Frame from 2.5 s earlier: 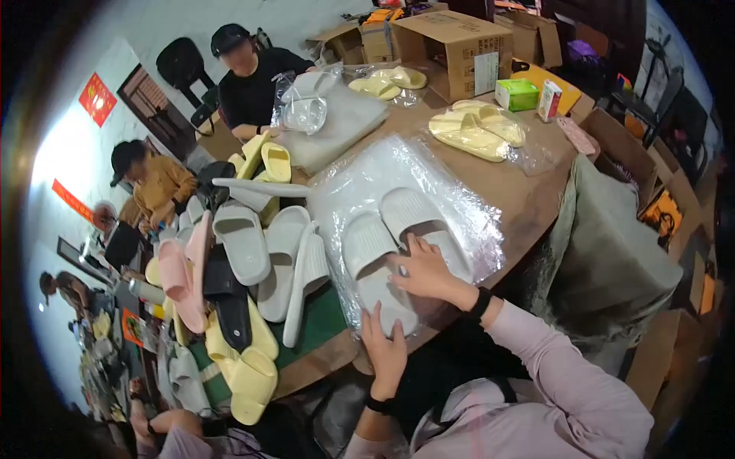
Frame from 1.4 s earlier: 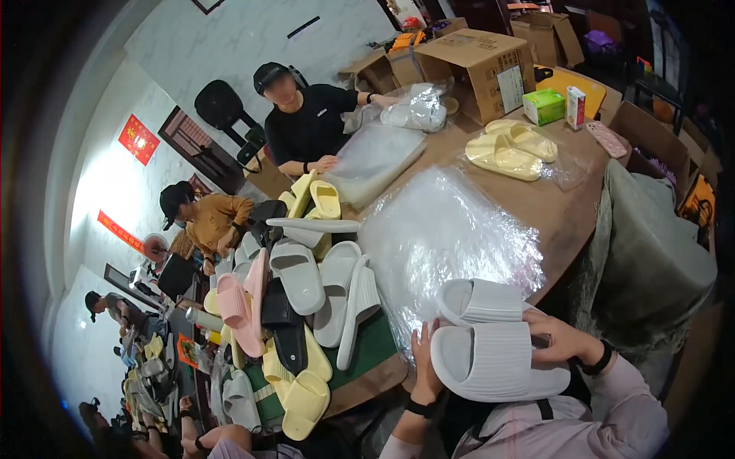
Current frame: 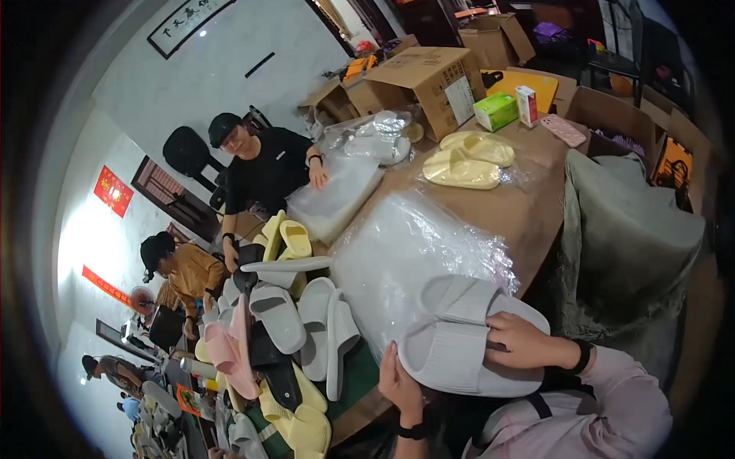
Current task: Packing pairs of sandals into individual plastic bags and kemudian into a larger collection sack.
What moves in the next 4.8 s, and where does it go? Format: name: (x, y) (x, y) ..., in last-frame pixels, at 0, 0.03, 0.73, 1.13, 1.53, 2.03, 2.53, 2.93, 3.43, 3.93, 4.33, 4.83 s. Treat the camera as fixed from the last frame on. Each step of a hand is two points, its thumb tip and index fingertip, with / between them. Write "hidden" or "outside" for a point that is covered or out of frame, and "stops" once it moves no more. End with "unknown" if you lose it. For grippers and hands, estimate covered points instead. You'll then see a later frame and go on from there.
pair of gray sandals: (471, 336) (469, 336) (454, 299) (435, 296) (436, 319) (436, 306) (436, 293) (436, 294) (412, 257) (439, 159) (436, 172) (436, 172)
clear plastic bag: (413, 275) (412, 274) (422, 289) (410, 284) (410, 304) (417, 300) (422, 292) (424, 288) (417, 263) (460, 162) (456, 169) (456, 169)
left hand: (398, 357)/(395, 345) (398, 357)/(395, 345) (466, 375)/(470, 363) (453, 376)/(430, 362) (443, 376)/(388, 365) (416, 374)/(417, 365) (438, 372)/(443, 362) (425, 375)/(433, 367) (437, 368)/(444, 357) (444, 371)/(447, 361) (435, 364)/(435, 351) (366, 369)/(347, 356)
right hand: (486, 358)/(488, 347) (484, 357)/(487, 347) (457, 331)/(456, 318) (438, 331)/(442, 315) (446, 350)/(449, 331) (442, 339)/(445, 322) (444, 353)/(432, 334) (468, 375)/(429, 330) (438, 219)/(420, 207) (482, 181)/(473, 160) (437, 350)/(427, 327) (441, 356)/(438, 331)

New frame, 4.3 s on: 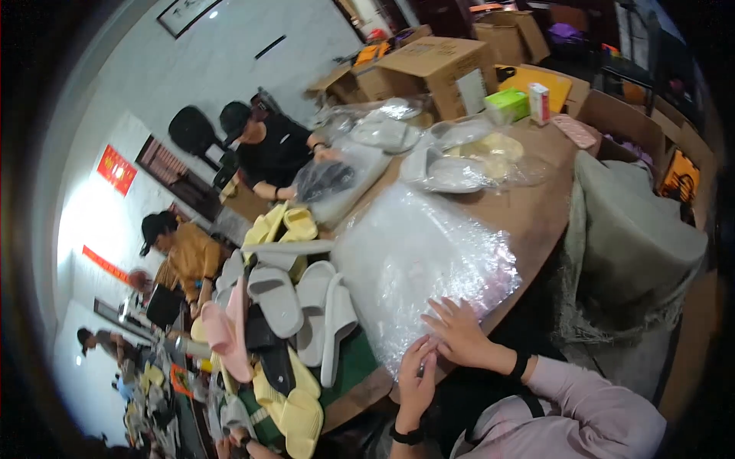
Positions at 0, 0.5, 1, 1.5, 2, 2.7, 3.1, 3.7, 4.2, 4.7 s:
pair of yellow sandals: (294, 417) (294, 417) (290, 417) (294, 407) (282, 400) (280, 398) (267, 410) (392, 340) (439, 284) (445, 282)
left hand: (433, 356)/(434, 343) (363, 357)/(344, 342) (320, 399)/(285, 410) (282, 411)/(271, 406) (274, 401)/(281, 396) (268, 397)/(273, 388) (251, 420)/(253, 404) (423, 344)/(402, 317) (443, 329)/(433, 308) (439, 354)/(422, 338)
right hand: (435, 341)/(427, 317) (439, 348)/(437, 322) (441, 346)/(439, 319) (442, 345)/(440, 318) (442, 345)/(440, 319) (441, 347)/(437, 321) (440, 348)/(436, 322) (445, 344)/(440, 319) (443, 350)/(441, 324) (453, 308)/(455, 294)

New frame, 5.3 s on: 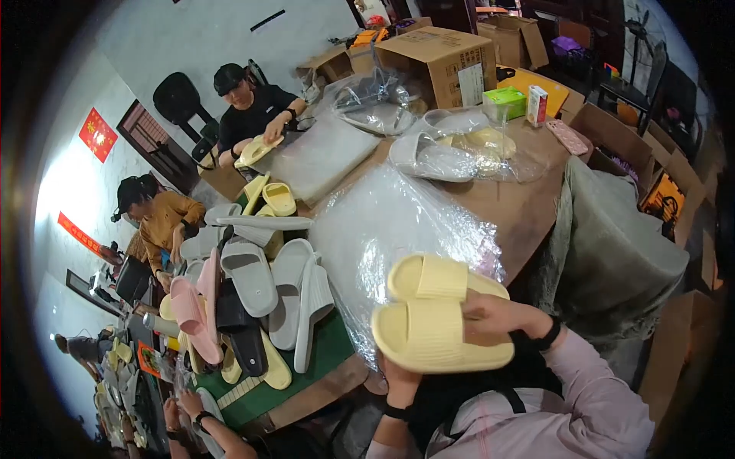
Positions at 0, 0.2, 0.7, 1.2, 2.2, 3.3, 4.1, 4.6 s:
pair of yellow sandals: (440, 316) (472, 364) (472, 386) (468, 390) (468, 391) (467, 387) (487, 364) (481, 317)
clear plastic bag: (396, 241) (403, 256) (417, 260) (422, 258) (420, 258) (421, 255) (427, 254) (424, 250)
left hand: (418, 347)/(411, 332) (424, 346)/(415, 326) (423, 338)/(418, 335) (406, 324)/(404, 322) (396, 323)/(394, 314) (388, 316)/(388, 309) (398, 314)/(397, 304) (404, 315)/(399, 306)
right hand: (459, 331)/(444, 319) (501, 373)/(477, 368) (504, 394)/(483, 389) (504, 397)/(481, 393) (503, 398)/(477, 395) (497, 394)/(473, 390) (509, 375)/(504, 368) (485, 339)/(475, 327)

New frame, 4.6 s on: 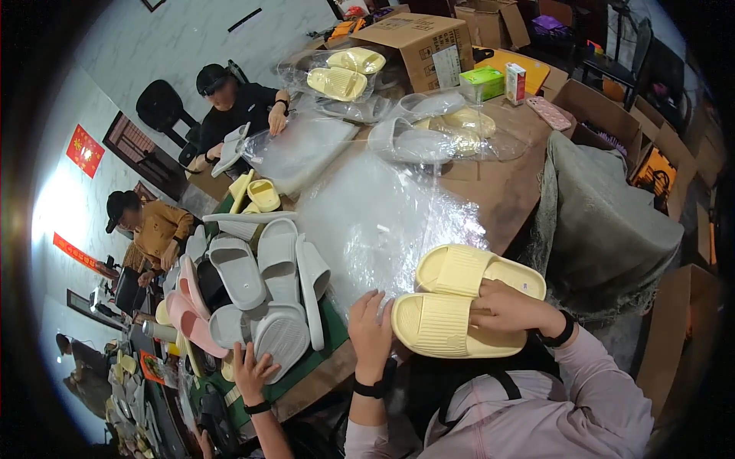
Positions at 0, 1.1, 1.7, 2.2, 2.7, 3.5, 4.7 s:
pair of yellow sandals: (465, 301) (460, 322) (460, 285) (464, 292) (461, 276) (442, 295) (401, 241)
clear plastic bag: (385, 235) (388, 234) (382, 228) (385, 230) (383, 230) (384, 235) (399, 245)
left hand: (387, 303)/(381, 294) (382, 266)/(378, 265) (378, 294)/(373, 281) (386, 289)/(383, 278) (393, 297)/(391, 289) (390, 272)/(387, 260) (418, 299)/(419, 282)
right hand: (471, 322)/(460, 311) (478, 334)/(464, 327) (461, 313)/(467, 305) (456, 331)/(463, 316) (455, 306)/(464, 294) (443, 322)/(442, 309) (404, 264)/(397, 253)

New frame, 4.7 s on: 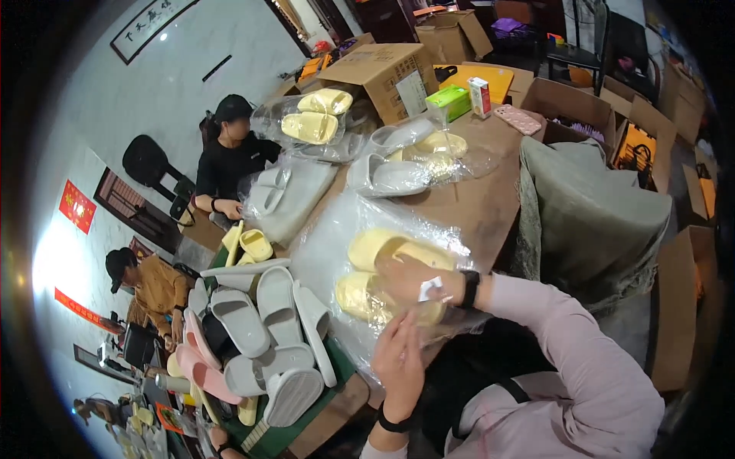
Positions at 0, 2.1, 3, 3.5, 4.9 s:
pair of gray sandals: (392, 162) (391, 160) (577, 161) (621, 250) (564, 287)
pair of yellow sandals: (388, 275) (348, 168) (609, 277) (621, 352) (549, 318)
bagged pair of yellow sandals: (439, 153) (428, 150) (552, 86) (622, 190) (598, 247)
clear plastic bag: (411, 161) (397, 149) (585, 170) (622, 259) (578, 295)
clear plastic bag: (385, 281) (358, 166) (602, 282) (615, 352) (559, 329)
large gray-green woven sack: (588, 229) (588, 229) (526, 294) (558, 202) (578, 217)
left hand: (409, 329)/(407, 314) (429, 340)/(411, 321) (547, 322)/(551, 302) (550, 281)/(554, 274) (518, 346)/(523, 345)
right hand: (395, 297)/(386, 288) (403, 126)/(408, 132) (667, 109)/(656, 91) (702, 235)/(699, 232) (594, 292)/(597, 278)

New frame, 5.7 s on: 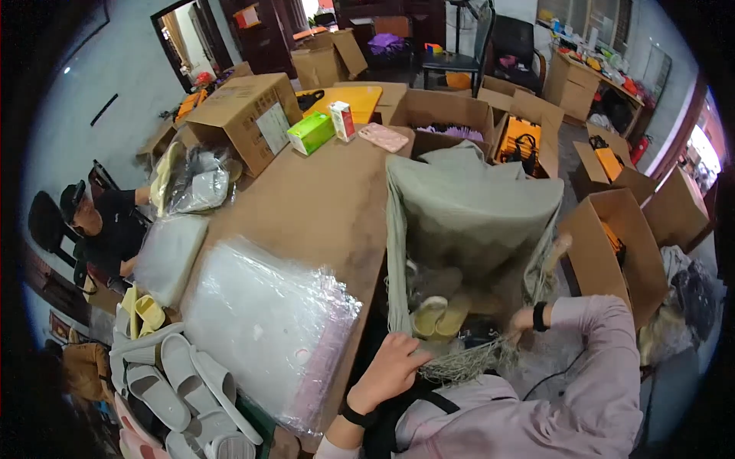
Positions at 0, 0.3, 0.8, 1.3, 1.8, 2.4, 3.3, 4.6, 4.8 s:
large gray-green woven sack: (469, 258) (461, 261) (460, 256) (459, 263) (441, 244) (409, 282) stops
black sandal: hidden hidden hidden (149, 436) (149, 436) (149, 436) (127, 444) (260, 337) (265, 339)
left hand: (412, 367)/(429, 358) (408, 362)/(415, 353) (386, 348)/(391, 329) (406, 379)/(396, 364) (422, 377)/(420, 354) (261, 458)/outside outside (292, 375)/(290, 369) (293, 374)/(288, 368)
right hand: (512, 347)/(507, 338) (525, 342)/(522, 332) (550, 261)/(548, 258) (511, 335)/(511, 329) (354, 372)/(331, 363) (307, 385)/(287, 377) (321, 395)/(297, 373) (336, 363)/(310, 336) (334, 353)/(311, 334)

